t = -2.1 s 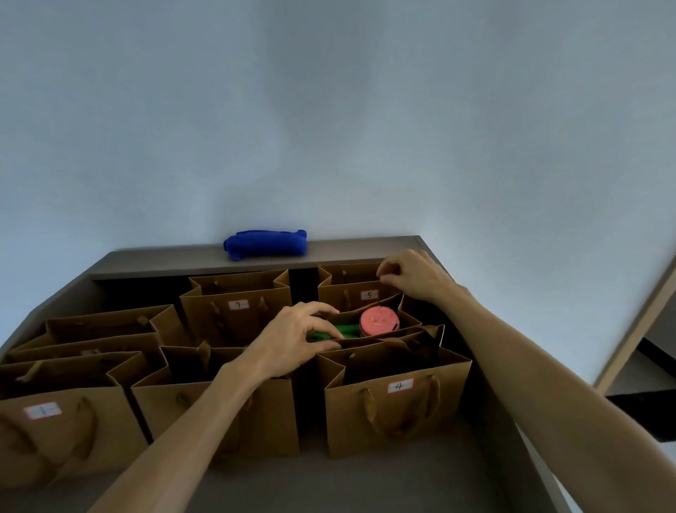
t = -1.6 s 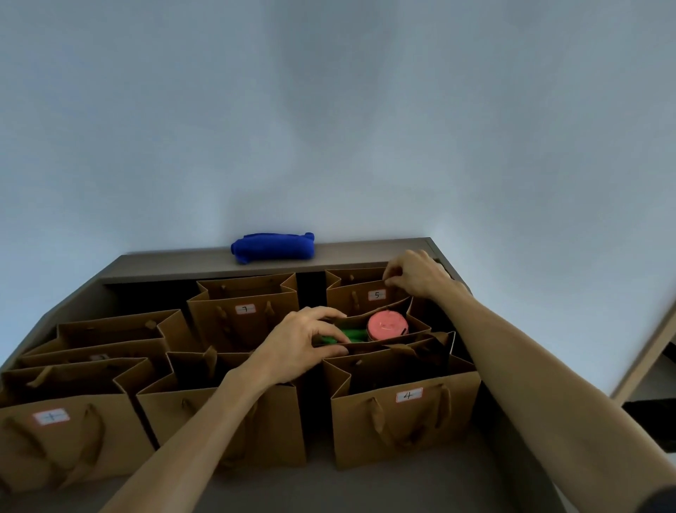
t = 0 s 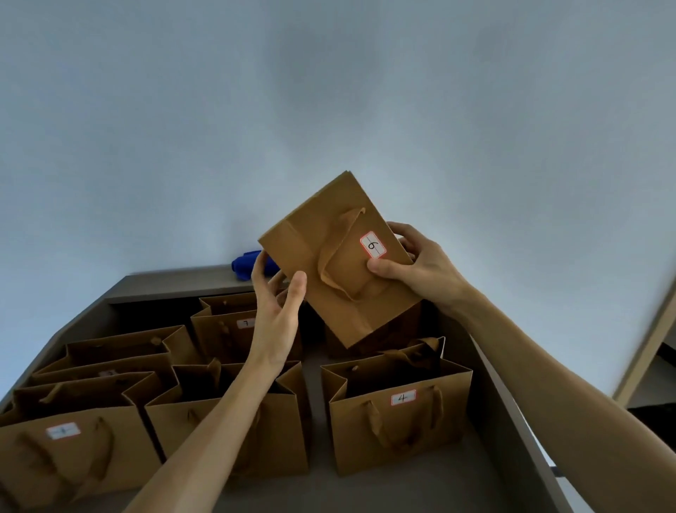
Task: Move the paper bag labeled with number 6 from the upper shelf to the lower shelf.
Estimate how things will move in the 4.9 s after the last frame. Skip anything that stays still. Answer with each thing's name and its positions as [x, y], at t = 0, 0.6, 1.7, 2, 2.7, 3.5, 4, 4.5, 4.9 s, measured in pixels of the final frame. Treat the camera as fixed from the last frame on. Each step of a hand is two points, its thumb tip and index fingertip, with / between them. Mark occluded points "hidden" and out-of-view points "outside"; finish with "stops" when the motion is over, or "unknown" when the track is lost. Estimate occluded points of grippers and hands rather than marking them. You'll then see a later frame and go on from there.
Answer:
brown paper bag labeled 6: [340, 259] [244, 325] outside outside outside outside outside outside outside
left hand: [309, 273]/[272, 248] [210, 322]/[189, 300] outside outside outside outside outside outside outside
right hand: [368, 263]/[376, 225] [293, 323]/[320, 278] outside outside outside outside outside outside outside

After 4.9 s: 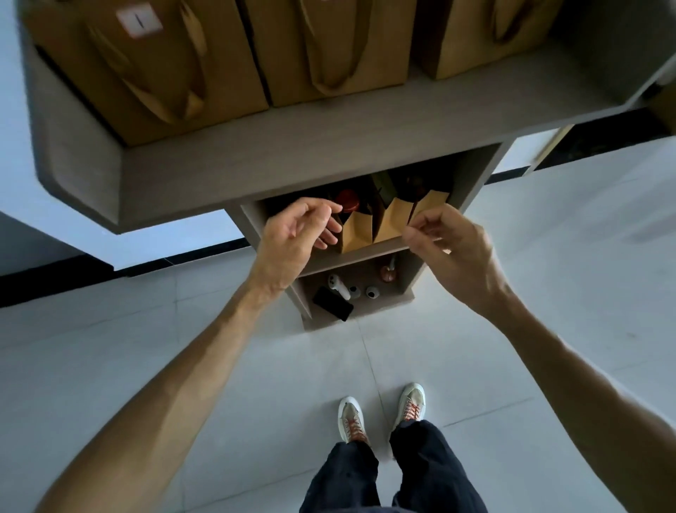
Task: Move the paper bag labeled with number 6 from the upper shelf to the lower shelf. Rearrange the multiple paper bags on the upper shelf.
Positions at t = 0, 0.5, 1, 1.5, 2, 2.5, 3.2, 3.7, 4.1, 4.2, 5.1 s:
brown paper bag labeled 1: [153, 63] [153, 63] [153, 63] [153, 63] [174, 45] [157, 32] [165, 61] stops
brown paper bag labeled 2: [333, 44] [333, 44] [333, 44] [333, 44] [333, 44] [333, 44] [333, 44] [333, 44] [333, 44] [333, 44] outside
left hand: [325, 209]/[336, 209] outside outside outside outside outside outside outside outside outside outside
right hand: [406, 230]/[410, 227] [512, 16]/[510, 9] outside outside outside outside outside outside outside outside outside

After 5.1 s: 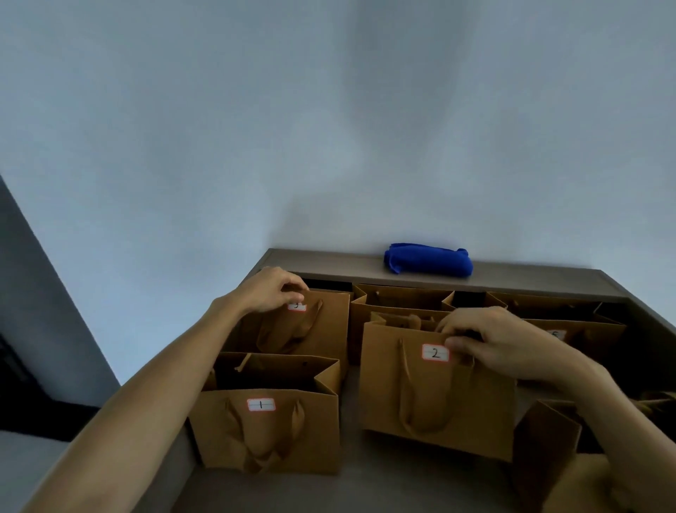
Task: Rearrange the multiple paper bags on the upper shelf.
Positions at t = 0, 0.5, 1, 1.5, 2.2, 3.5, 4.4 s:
brown paper bag labeled 1: [267, 421] [267, 421] [267, 428] [261, 460] [257, 477] [313, 429] [313, 429]
brown paper bag labeled 2: [437, 383] [380, 304] [323, 321] [281, 347] [270, 373] [272, 368] [272, 368]
brown paper bag labeled 3: [296, 326] [277, 322] [288, 316] stops
brown paper bag labeled 5: [565, 328] [565, 328] [565, 328] [565, 328] [565, 328] [565, 328] [561, 345]
brown paper bag labeled 7: [407, 304] [407, 304] [407, 304] [407, 304] [407, 304] [409, 331] [426, 311]
left hand: [302, 295]/[308, 288] [266, 300]/[276, 288] [268, 361]/[273, 359] [266, 430]/[279, 425] [272, 434]/[280, 421] [389, 305]/[394, 300] [520, 318]/[531, 309]
right hand: [444, 341]/[433, 343] [400, 258]/[392, 259] [328, 278]/[323, 278] [283, 315]/[278, 315] [280, 360]/[272, 359] [477, 370]/[465, 368] [591, 323]/[574, 320]

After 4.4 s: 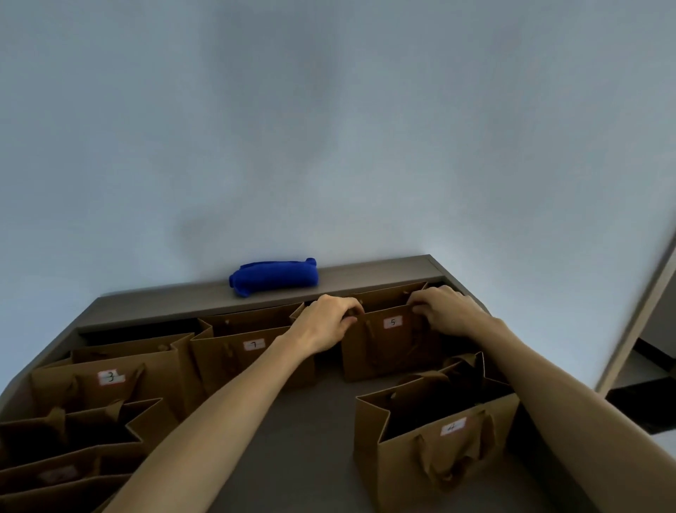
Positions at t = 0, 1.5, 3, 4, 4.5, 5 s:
brown paper bag labeled 3: [116, 379] [116, 379] [116, 379] [123, 370] [115, 379] [102, 382]
brown paper bag labeled 4: [441, 439] [441, 439] [308, 463] [260, 465] stops
brown paper bag labeled 5: [391, 333] [243, 406] [249, 370] stops
left hand: [356, 317]/[366, 305] [200, 389]/[206, 385] [262, 388]/[276, 381] [133, 356]/[143, 339] [128, 376]/[139, 370] [226, 360]/[230, 337]
right hand: [414, 307]/[404, 306] [271, 375]/[262, 369] [335, 377]/[325, 383] [255, 396]/[251, 390] [247, 400]/[241, 395] [272, 381]/[265, 380]

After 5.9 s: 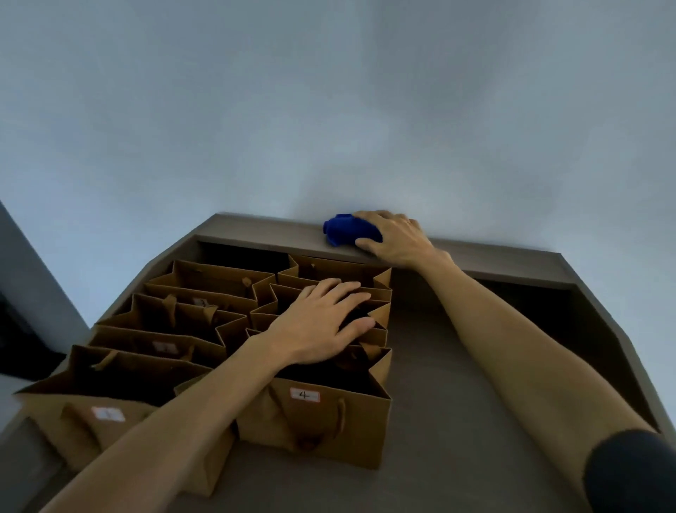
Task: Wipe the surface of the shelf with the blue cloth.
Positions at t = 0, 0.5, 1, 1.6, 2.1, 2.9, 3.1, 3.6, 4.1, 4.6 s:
blue cloth: [354, 231] [408, 261] [436, 392] [433, 330] [442, 413] [478, 330] [484, 357] [485, 391] [450, 485] [505, 421]
left hand: [370, 318]/[371, 289] [372, 311]/[368, 289] [386, 310]/[382, 285] [383, 310]/[383, 285] stops
right hand: [359, 242]/[358, 213] [424, 276]/[427, 245] [425, 405]/[440, 397] [415, 321]/[418, 306] [418, 424]/[419, 390] [481, 331]/[481, 316] [484, 363]/[489, 345] [472, 390]/[478, 369] [428, 503]/[432, 464] [500, 429]/[503, 402]

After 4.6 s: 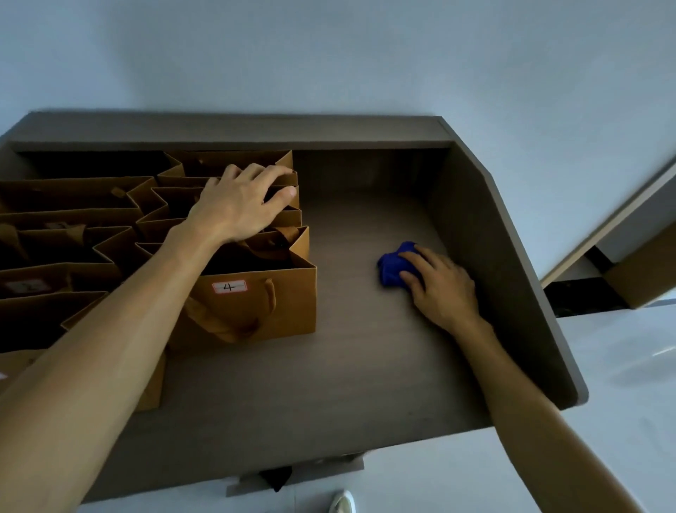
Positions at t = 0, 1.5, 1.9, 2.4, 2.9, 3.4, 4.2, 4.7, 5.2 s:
brown paper bag labeled 4: [241, 296] [241, 296] [241, 296] [236, 292] [325, 284] [417, 287] [434, 286] stops
brown paper bag labeled 5: [222, 212] [222, 212] [222, 212] [230, 207] [313, 201] [417, 206] [416, 213] stops
brown paper bag labeled 7: [227, 163] [227, 163] [227, 163] [234, 168] [309, 161] [413, 172] stops
blue cloth: [410, 268] [357, 388] [357, 388] [357, 388] [357, 388] [357, 388] [355, 396] [352, 385] [246, 329]
left hand: [290, 188]/[285, 166] [273, 190]/[273, 170] [204, 196]/[216, 174] [208, 193]/[217, 182] [287, 183]/[297, 175] [395, 186]/[404, 181] [168, 158]/[176, 154] [141, 197]/[144, 174] [141, 193]/[142, 171]
right hand: [407, 274]/[407, 254] [333, 332]/[319, 315] [280, 222]/[273, 196] [259, 216]/[257, 207] [350, 201]/[348, 197] [458, 214]/[454, 209] [310, 389]/[293, 360] [307, 420]/[297, 364] [193, 353]/[199, 314]

